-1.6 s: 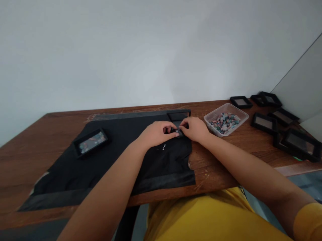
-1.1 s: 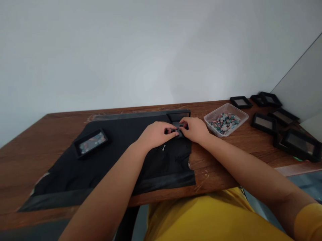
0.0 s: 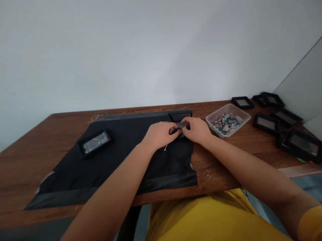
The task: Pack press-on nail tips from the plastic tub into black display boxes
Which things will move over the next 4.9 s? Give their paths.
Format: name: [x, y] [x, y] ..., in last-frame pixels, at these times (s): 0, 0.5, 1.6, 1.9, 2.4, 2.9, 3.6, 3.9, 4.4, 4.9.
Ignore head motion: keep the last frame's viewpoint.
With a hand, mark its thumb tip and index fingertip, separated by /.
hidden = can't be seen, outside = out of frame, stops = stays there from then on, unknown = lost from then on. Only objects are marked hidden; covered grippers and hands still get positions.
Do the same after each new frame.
left hand: [179, 132]/[175, 133] [174, 129]/[175, 130] [173, 127]/[176, 128] [174, 127]/[176, 127] [177, 128]/[177, 128] [178, 130]/[177, 128] [179, 130]/[178, 129] [178, 131]/[177, 131] [180, 132]/[178, 130] [176, 130]/[177, 130]
right hand: [184, 129]/[181, 124] [184, 128]/[181, 126] [181, 129]/[180, 127] [181, 128]/[180, 127] [180, 130]/[178, 125] [180, 130]/[178, 129] [178, 130]/[178, 131] [179, 128]/[180, 130] [183, 128]/[183, 130] [183, 126]/[183, 129]

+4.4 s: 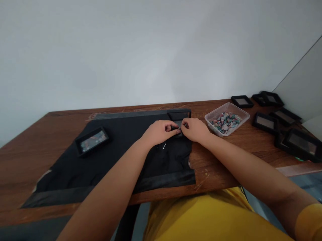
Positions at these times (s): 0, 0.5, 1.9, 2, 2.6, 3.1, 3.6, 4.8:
right hand: [182, 126]/[182, 129] [182, 125]/[182, 127] [184, 125]/[183, 126] [184, 125]/[183, 125] [186, 127]/[183, 125] [182, 129]/[184, 128] [179, 128]/[183, 131] [175, 130]/[178, 126]

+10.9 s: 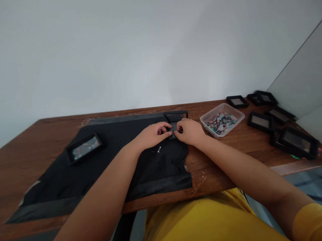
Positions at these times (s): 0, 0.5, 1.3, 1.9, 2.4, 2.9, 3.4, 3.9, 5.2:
right hand: [175, 131]/[178, 132] [177, 131]/[178, 133] [173, 133]/[175, 129] [174, 130]/[175, 126] [173, 131]/[173, 127] [175, 129]/[173, 125] [177, 131]/[174, 129] [179, 130]/[174, 131] [178, 131]/[174, 125]

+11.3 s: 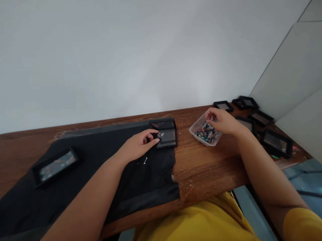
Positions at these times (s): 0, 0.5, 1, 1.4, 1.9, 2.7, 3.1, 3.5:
pink nail tip: [207, 120] [184, 136] [177, 142] [176, 145] [156, 129] [175, 145] stops
left hand: [158, 139]/[158, 132] [164, 139]/[163, 131] [183, 152]/[180, 137] [182, 150]/[179, 141] [159, 130]/[155, 125] [176, 148]/[177, 141] [174, 146]/[179, 141] [173, 144]/[177, 143]
right hand: [208, 121]/[207, 120] [188, 136]/[197, 129] [177, 148]/[183, 141] [176, 147]/[183, 141] [174, 150]/[179, 147] [170, 147]/[175, 146] stops

